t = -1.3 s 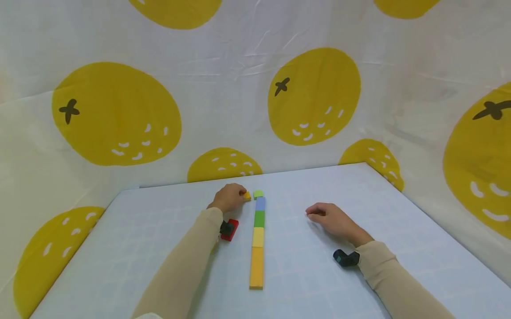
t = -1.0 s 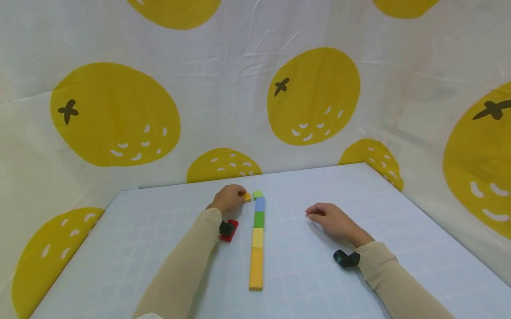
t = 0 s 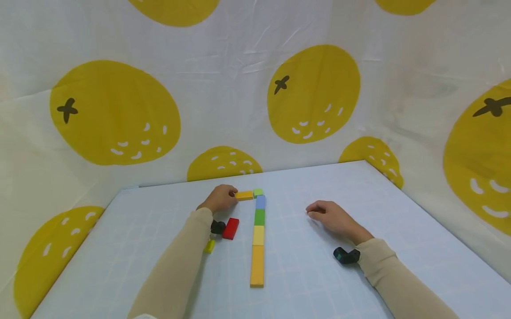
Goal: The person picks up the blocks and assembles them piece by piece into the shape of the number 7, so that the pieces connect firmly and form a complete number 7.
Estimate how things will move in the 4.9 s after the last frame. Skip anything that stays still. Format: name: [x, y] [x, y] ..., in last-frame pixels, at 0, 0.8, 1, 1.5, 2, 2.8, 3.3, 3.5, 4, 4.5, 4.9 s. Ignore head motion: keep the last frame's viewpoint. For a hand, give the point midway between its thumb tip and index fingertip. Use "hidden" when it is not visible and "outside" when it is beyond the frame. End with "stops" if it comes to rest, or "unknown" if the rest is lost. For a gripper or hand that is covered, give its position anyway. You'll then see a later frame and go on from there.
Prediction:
left hand: [236, 199] [236, 198] [237, 198] [237, 198] [235, 200] [233, 224] stops

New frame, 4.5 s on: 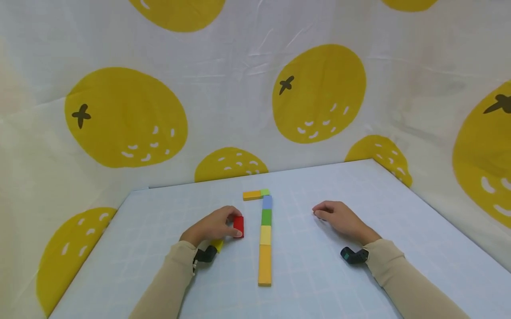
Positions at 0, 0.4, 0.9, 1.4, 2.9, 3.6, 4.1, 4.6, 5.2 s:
red rectangular block: [239, 227] [237, 226] [235, 226] [233, 224] [229, 215] [230, 202] [232, 202] [234, 198] [236, 197]
left hand: [241, 228] [241, 227] [240, 227] [236, 224] [231, 217] [232, 205] [230, 205] [233, 201] [235, 200]

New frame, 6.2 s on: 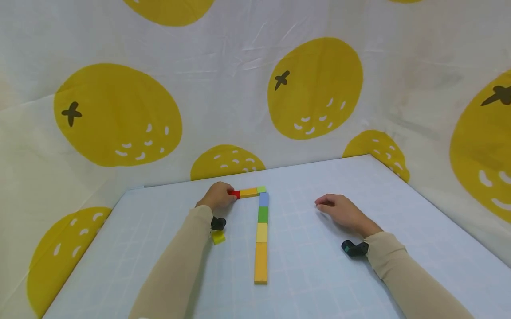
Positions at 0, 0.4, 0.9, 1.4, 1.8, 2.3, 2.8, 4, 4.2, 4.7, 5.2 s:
left hand: [233, 198] [233, 194] [227, 196] [222, 208] [218, 215] [218, 225] [217, 234] [222, 237] stops

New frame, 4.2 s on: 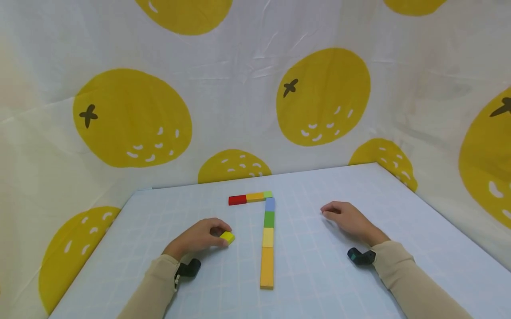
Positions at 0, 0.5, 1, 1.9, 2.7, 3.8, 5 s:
small yellow square block: [228, 237] [228, 236] [228, 234] [225, 219] [221, 207] [223, 203] [224, 201]
left hand: [229, 240] [230, 241] [229, 239] [226, 223] [221, 209] [221, 205] [220, 204]

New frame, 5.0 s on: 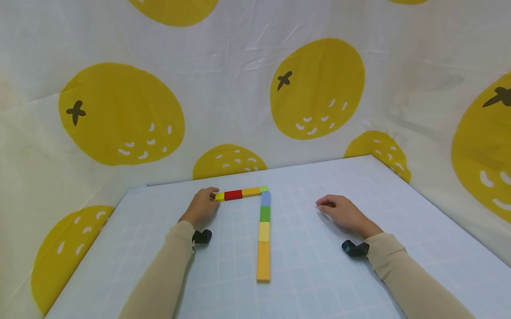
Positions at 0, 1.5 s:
left hand: [216, 199] [206, 210]

